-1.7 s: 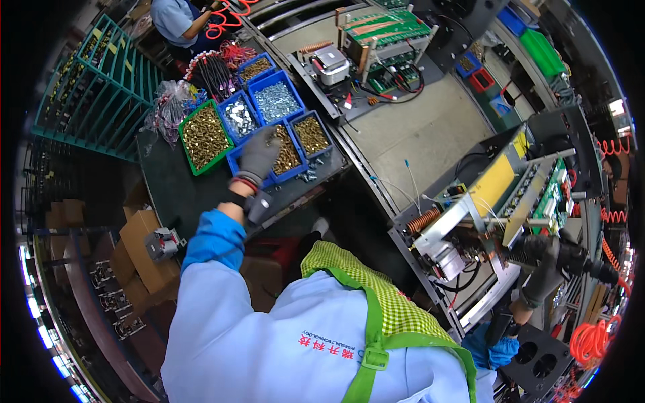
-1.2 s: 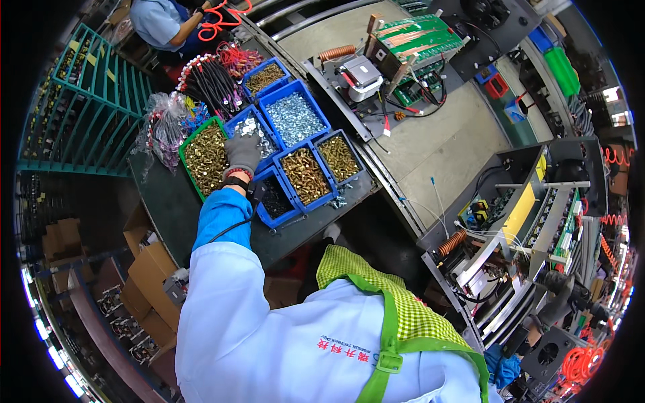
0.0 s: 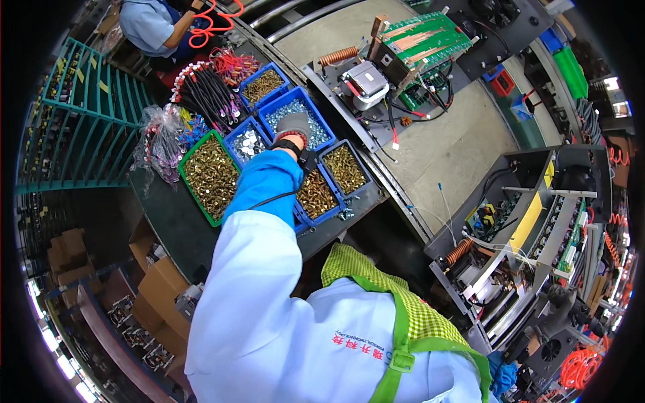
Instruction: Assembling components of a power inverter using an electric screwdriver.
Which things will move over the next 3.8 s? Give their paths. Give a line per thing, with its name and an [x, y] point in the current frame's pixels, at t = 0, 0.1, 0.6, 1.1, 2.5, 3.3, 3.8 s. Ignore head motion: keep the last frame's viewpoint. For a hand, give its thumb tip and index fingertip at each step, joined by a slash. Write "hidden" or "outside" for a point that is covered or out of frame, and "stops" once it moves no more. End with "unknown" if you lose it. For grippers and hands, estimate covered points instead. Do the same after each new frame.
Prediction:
black pneumatic impact wrench: [577, 308] [574, 308] [575, 304] [573, 308] [557, 313] [564, 294] [563, 298]
left hand: [303, 123]/[301, 124] [303, 124]/[302, 125] [295, 119]/[292, 113] [272, 113]/[271, 108] [551, 308]/[557, 282] [553, 283]/[557, 251] [557, 296]/[562, 276]
right hand: [570, 296]/[572, 287] [570, 294]/[568, 289] [572, 291]/[570, 286] [570, 294]/[570, 288] [543, 303]/[562, 283] [550, 286]/[569, 271] [552, 289]/[570, 274]

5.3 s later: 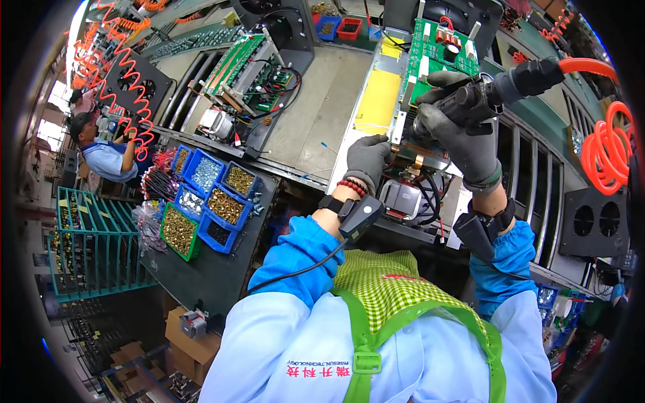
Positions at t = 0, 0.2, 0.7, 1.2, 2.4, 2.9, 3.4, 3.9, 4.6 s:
black pneumatic impact wrench: [479, 101] [478, 95] [472, 83] [472, 78] [481, 89] [478, 96] [479, 90] [483, 93] [474, 94]
small steel spanner: hidden hidden hidden hidden hidden [252, 237] [359, 158] [407, 130] [404, 129]
left hand: [388, 147]/[386, 142] [390, 144]/[393, 140] [389, 146]/[392, 139] [389, 140]/[395, 141] [255, 243]/[249, 236] [253, 247]/[248, 241] [344, 170]/[357, 160] [396, 153]/[392, 153] [393, 149]/[391, 150]
right hand: [425, 110]/[430, 78] [427, 106]/[431, 76] [422, 94]/[429, 68] [420, 90]/[430, 70] [458, 88]/[462, 69] [457, 90]/[459, 76] [450, 85]/[441, 79] [449, 90]/[451, 72] [446, 87]/[449, 76]

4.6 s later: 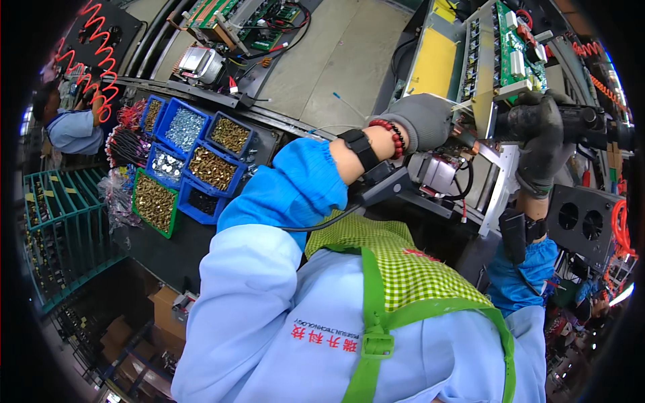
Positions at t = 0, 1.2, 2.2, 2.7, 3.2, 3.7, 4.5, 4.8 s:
gray vented metal panel: hidden hidden hidden [469, 351] [469, 351] [469, 351] [468, 346] [474, 363]
small steel spanner: [460, 106] [456, 107] [243, 214] hidden hidden hidden hidden hidden
clear plastic wrap: hidden hidden hidden [461, 343] [461, 343] [469, 358] [486, 369] [498, 385]
left hand: [446, 125]/[438, 124] [446, 124]/[439, 119] [246, 226]/[245, 218] [326, 196]/[325, 185] [472, 312]/[480, 311] [481, 335]/[484, 335] [488, 324]/[489, 319] [489, 334]/[488, 333]
right hand: [545, 101]/[544, 88] [549, 101]/[542, 89] [463, 282]/[479, 275] [436, 301]/[444, 299] [415, 351]/[418, 349] [451, 367]/[456, 370] [442, 368]/[437, 368] [452, 390]/[448, 386]

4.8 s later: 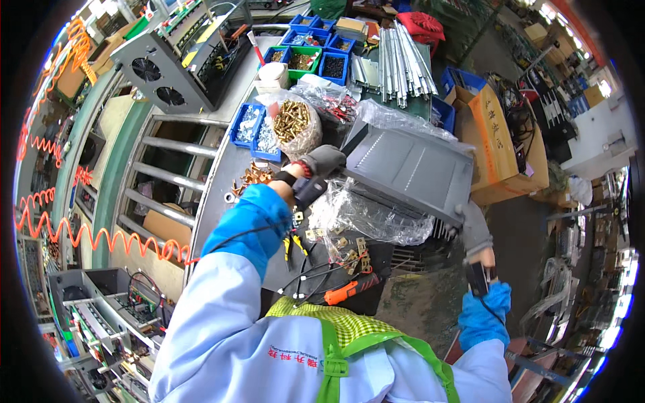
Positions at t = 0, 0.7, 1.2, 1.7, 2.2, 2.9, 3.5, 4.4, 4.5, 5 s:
gray vented metal panel: [408, 169] [250, 262] [205, 332] [211, 359] [194, 361] [179, 329] [179, 305] [180, 271] [182, 269] [180, 289]
left hand: [338, 168]/[341, 167] [124, 283]/[125, 247] [199, 381]/[207, 374] [211, 389]/[205, 378] [190, 378]/[194, 374] [187, 390]/[193, 382] outside outside outside outside
right hand: [460, 209]/[453, 214] [336, 241]/[320, 241] [207, 323]/[208, 321] [212, 355]/[211, 352] [182, 363]/[188, 369] [191, 351]/[193, 351] [189, 334]/[191, 332] [192, 302]/[193, 299] [191, 301]/[194, 299] [190, 324]/[188, 315]

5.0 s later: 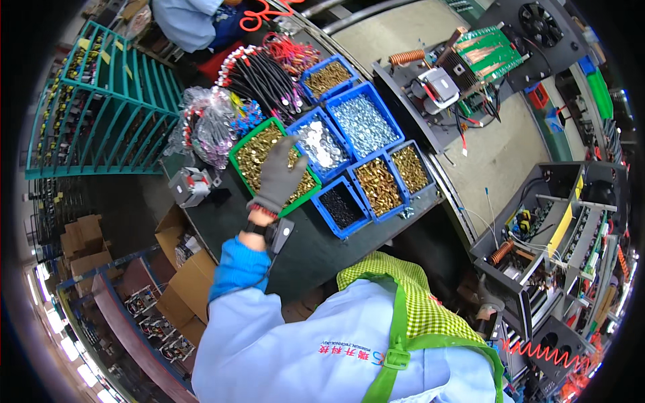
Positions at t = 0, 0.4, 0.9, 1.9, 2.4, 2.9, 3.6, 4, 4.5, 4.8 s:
gray vented metal panel: [502, 295] [503, 294] [500, 298] [499, 296] [500, 291] [492, 271] [500, 285] stops
slim pneumatic screwdriver: [474, 365] [474, 365] [474, 365] [474, 365] [474, 365] [474, 365] [471, 353] [482, 342] [479, 344] [479, 359]
left hand: [306, 160]/[295, 138] [285, 170]/[272, 150] [374, 194]/[374, 173] [409, 156]/[410, 150] [392, 145]/[403, 148] [447, 275]/[450, 272] [491, 305]/[487, 304] [490, 302]/[484, 301] [489, 305]/[485, 305] [492, 305]/[489, 306]
right hand: [486, 289]/[489, 286] [485, 290]/[491, 286] [482, 285]/[491, 280] [479, 287]/[485, 280] [475, 294]/[476, 290] [483, 282]/[476, 279] [464, 361]/[475, 355] [479, 340]/[491, 338] [480, 341]/[481, 336] [473, 368]/[478, 362]

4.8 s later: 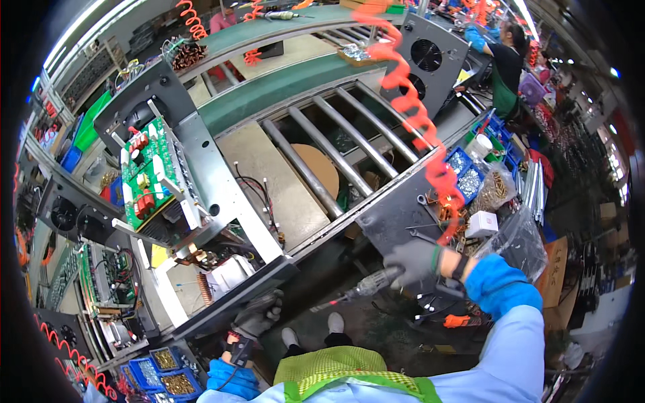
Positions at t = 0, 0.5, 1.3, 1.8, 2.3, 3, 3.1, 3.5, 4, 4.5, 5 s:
gray vented metal panel: [237, 300] [236, 294] [220, 265] [215, 255] [212, 249] [206, 246] [213, 250] [217, 255] [215, 256] [216, 274] [216, 274]
slim pneumatic screwdriver: [381, 279] [327, 340] [320, 297] [301, 271] [297, 271] [303, 270] [306, 270] [297, 275] [294, 270] [296, 273] [298, 274]
left hand: [271, 295]/[279, 292] [266, 287]/[275, 289] [269, 304]/[270, 276] [261, 294]/[259, 270] [257, 292]/[259, 270] [253, 289]/[250, 263] [260, 293]/[260, 268] [265, 294]/[267, 270] [265, 290]/[267, 266] [270, 307]/[270, 301] [261, 308]/[266, 305]
right hand: [397, 285]/[394, 271] [340, 360]/[344, 341] [318, 305]/[318, 288] [292, 276]/[298, 262] [288, 276]/[293, 261] [292, 270]/[301, 260] [295, 268]/[304, 260] [287, 280]/[292, 267] [281, 271]/[287, 261] [283, 272]/[292, 263] [285, 272]/[292, 263]

